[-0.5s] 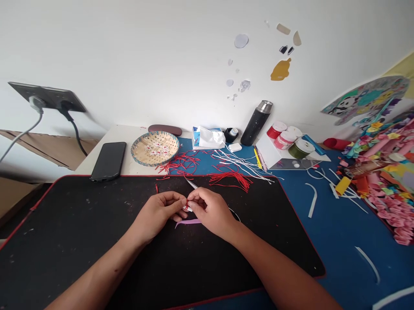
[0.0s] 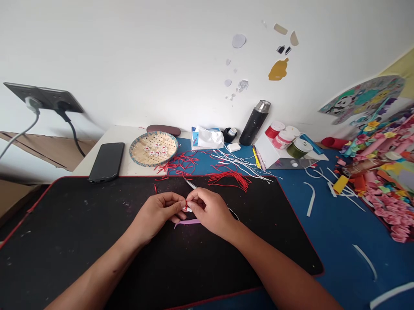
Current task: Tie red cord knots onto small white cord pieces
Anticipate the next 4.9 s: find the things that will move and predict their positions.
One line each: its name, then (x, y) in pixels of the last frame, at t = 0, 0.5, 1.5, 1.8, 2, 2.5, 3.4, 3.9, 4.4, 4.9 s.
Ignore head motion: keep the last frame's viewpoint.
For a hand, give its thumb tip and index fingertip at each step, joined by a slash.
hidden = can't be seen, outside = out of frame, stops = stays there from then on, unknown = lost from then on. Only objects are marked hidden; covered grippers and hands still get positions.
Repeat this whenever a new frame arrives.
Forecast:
small white cord piece: (188, 209) (186, 210) (185, 210) (186, 210) (186, 209) (185, 210) (184, 209) (183, 208) (181, 204) (179, 200)
left hand: (191, 203)/(188, 206) (189, 203)/(188, 206) (190, 202)/(189, 206) (189, 200)/(187, 206) (188, 200)/(188, 205) (189, 202)/(187, 207) (188, 199)/(187, 206) (188, 199)/(187, 206) (187, 195)/(184, 203) (181, 188)/(178, 195)
right hand: (191, 203)/(187, 203) (188, 202)/(185, 203) (189, 203)/(187, 203) (189, 203)/(186, 204) (188, 202)/(186, 207) (187, 204)/(185, 207) (188, 204)/(188, 204) (189, 206)/(189, 205) (188, 207)/(189, 207) (189, 212)/(189, 213)

